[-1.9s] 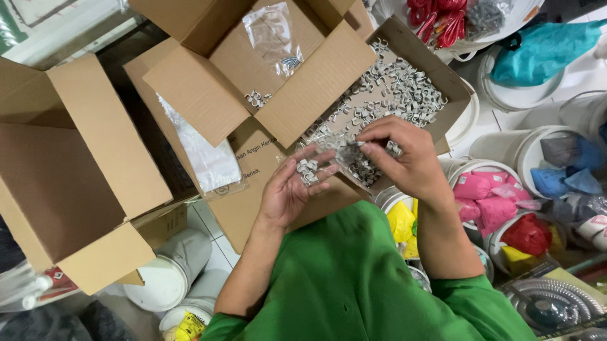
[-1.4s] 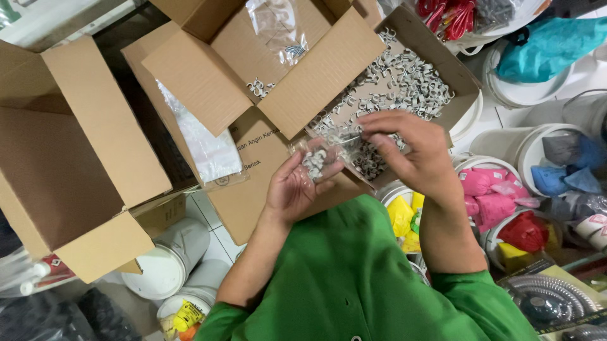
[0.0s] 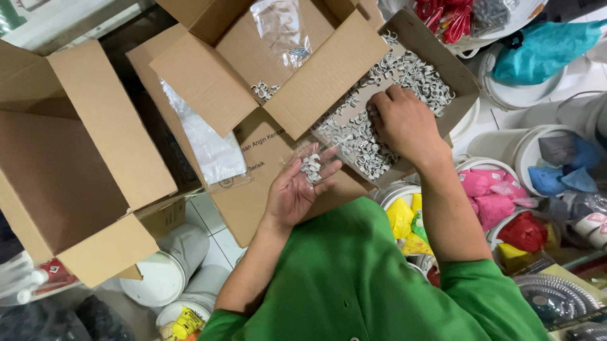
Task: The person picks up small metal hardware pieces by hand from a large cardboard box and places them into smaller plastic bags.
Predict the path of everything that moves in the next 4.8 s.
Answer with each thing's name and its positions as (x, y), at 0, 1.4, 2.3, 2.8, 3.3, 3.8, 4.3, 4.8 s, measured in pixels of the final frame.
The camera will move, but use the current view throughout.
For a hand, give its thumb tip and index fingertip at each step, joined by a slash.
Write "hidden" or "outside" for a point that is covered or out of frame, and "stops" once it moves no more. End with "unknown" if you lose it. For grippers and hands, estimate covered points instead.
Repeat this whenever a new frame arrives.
small clear bag filled with cable clips: (316, 164) (321, 163) (320, 163) (323, 163) (323, 158) (332, 166) (306, 177) (240, 208)
pinch of grey cable clips: hidden (391, 104) (389, 105) (369, 133) hidden hidden hidden hidden
left hand: (297, 160)/(314, 145) (303, 158)/(323, 143) (302, 157)/(323, 143) (306, 157)/(327, 144) (303, 154)/(323, 138) (314, 178)/(320, 143) (294, 173)/(295, 171) (225, 218)/(232, 211)
right hand: (378, 114)/(376, 103) (394, 111)/(390, 91) (391, 108)/(385, 100) (377, 140)/(371, 128) (387, 139)/(395, 121) (352, 171)/(352, 165) (320, 179)/(334, 164) (257, 206)/(253, 199)

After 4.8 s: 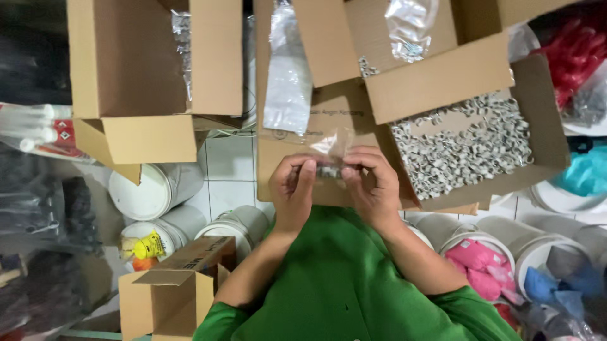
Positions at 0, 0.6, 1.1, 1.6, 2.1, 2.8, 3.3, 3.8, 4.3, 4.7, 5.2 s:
small clear bag filled with cable clips: (329, 163) (248, 152) (213, 123) (214, 118) (222, 121) (346, 121) (456, 47) (456, 48) (446, 40) stops
stack of empty clear plastic bags: (287, 80) (287, 80) (287, 80) (287, 80) (287, 80) (287, 80) (287, 80) (287, 80) (287, 80) (287, 80) (347, 67)
left hand: (309, 164)/(317, 161) (191, 150)/(198, 146) (164, 129)/(149, 104) (154, 98)/(152, 93) (169, 102)/(168, 83) (321, 111)/(312, 80) (457, 31)/(471, 8) (469, 26)/(483, 8) (471, 16)/outside (381, 104)/(388, 75) (359, 115)/(345, 65)
right hand: (347, 169)/(349, 161) (244, 147)/(235, 140) (189, 126)/(172, 101) (183, 94)/(190, 93) (196, 108)/(200, 93) (364, 113)/(379, 109) (504, 34)/(511, 6) (503, 30)/(509, 8) (547, 19)/outside (437, 112)/(446, 97) (366, 121)/(367, 98)

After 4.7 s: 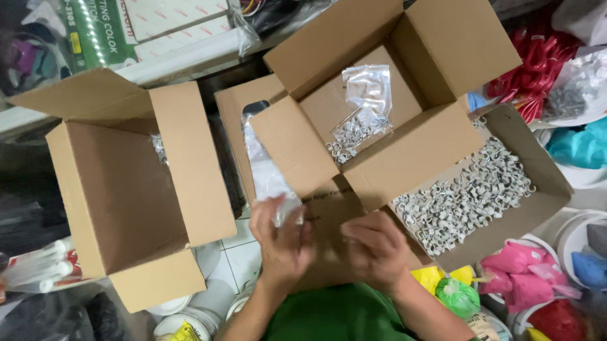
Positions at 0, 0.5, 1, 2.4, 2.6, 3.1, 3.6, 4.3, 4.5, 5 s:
stack of empty clear plastic bags: (268, 170) (271, 181) (273, 205) (285, 230) (288, 230) (286, 232) (284, 233) (274, 169) (273, 170) (272, 177)
small clear plastic bag: hidden hidden hidden hidden hidden hidden (286, 213) (318, 229) (325, 233) (320, 243)
left hand: (306, 225)/(300, 207) (296, 225)/(265, 194) (290, 256)/(264, 219) (283, 286)/(268, 251) (282, 286)/(269, 252) (281, 288)/(272, 253) (281, 286)/(267, 253) (300, 209)/(268, 184) (292, 214)/(275, 193) (309, 249)/(311, 241)
right hand: (353, 231)/(352, 226) (300, 237)/(294, 219) (289, 230)/(286, 205) (309, 199)/(298, 206) (309, 203)/(302, 204) (303, 200)/(302, 193) (308, 200)/(304, 196) (335, 236)/(337, 237) (349, 230)/(351, 225) (338, 227)/(342, 223)

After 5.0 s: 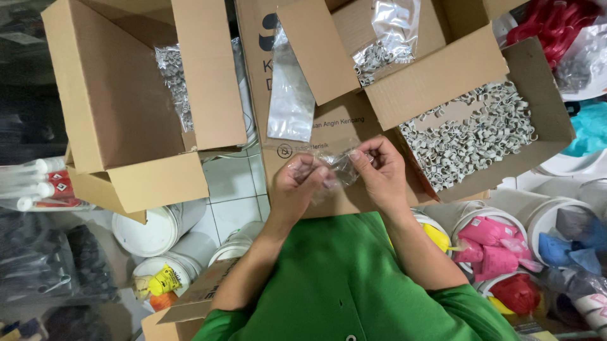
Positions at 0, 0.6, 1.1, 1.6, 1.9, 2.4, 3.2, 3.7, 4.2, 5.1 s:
small clear plastic bag: (334, 167) (333, 165) (335, 173) (335, 165) (333, 169) (343, 167) (349, 181) (365, 170) (372, 166) (368, 165)
left hand: (323, 168)/(324, 164) (316, 168)/(318, 167) (327, 177)/(328, 177) (322, 171)/(320, 170) (319, 171)/(320, 174) (323, 173)/(325, 177) (332, 175)/(337, 176) (346, 169)/(349, 173) (348, 166)/(352, 171) (347, 164)/(352, 168)
right hand: (354, 154)/(358, 151) (353, 164)/(356, 144) (347, 163)/(346, 150) (350, 163)/(351, 160) (348, 170)/(346, 161) (358, 164)/(358, 169) (365, 181)/(367, 180) (437, 133)/(447, 101) (439, 164)/(434, 136) (463, 138)/(459, 123)

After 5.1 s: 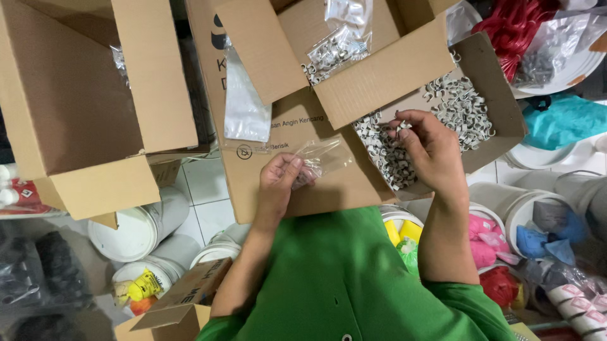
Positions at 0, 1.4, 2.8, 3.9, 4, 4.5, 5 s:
small clear plastic bag: (319, 161) (325, 163) (336, 170) (333, 177) (329, 176) (319, 170) (299, 164)
pinch of grey cable clips: (403, 127) (361, 157) (348, 172) (331, 185) (326, 182) (311, 178) (294, 175)
left hand: (297, 161)/(303, 164) (308, 171)/(314, 167) (315, 172)/(329, 160) (315, 172)/(331, 159) (310, 169)/(325, 156) (302, 163)/(321, 153) (282, 161)/(299, 150)
right hand: (404, 130)/(400, 115) (366, 161)/(360, 150) (358, 173)/(348, 163) (355, 179)/(343, 163) (343, 186)/(340, 165) (333, 170)/(335, 165) (388, 154)/(384, 124)

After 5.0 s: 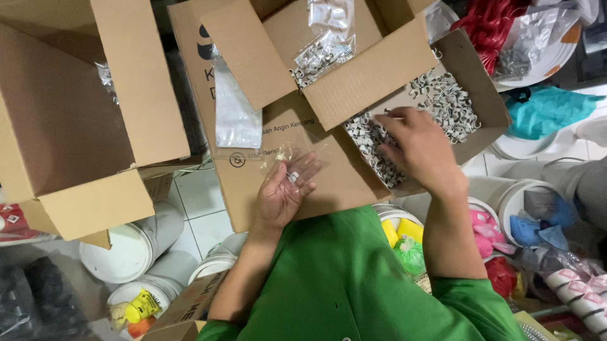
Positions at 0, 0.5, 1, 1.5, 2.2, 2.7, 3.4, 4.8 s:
small clear plastic bag: (297, 166) (304, 169) (311, 167) (312, 166) (313, 166) (314, 165) (315, 166) (320, 160)
pinch of grey cable clips: (293, 176) (299, 179) (305, 181) (307, 181) (308, 181) (307, 180) (309, 180) (308, 187)
pinch of grey cable clips: hidden hidden hidden hidden hidden hidden (402, 122) (383, 124)
left hand: (280, 164)/(297, 151) (287, 166)/(305, 156) (300, 173)/(311, 161) (302, 172)/(313, 161) (303, 172)/(314, 160) (300, 170)/(314, 161) (306, 171)/(311, 167) (316, 167)/(320, 161)
right hand: (385, 149)/(379, 119) (382, 134)/(379, 125) (384, 140)/(383, 130) (389, 140)/(382, 129) (385, 140)/(381, 128) (388, 133)/(382, 120) (397, 125)/(393, 118) (384, 132)/(378, 105)

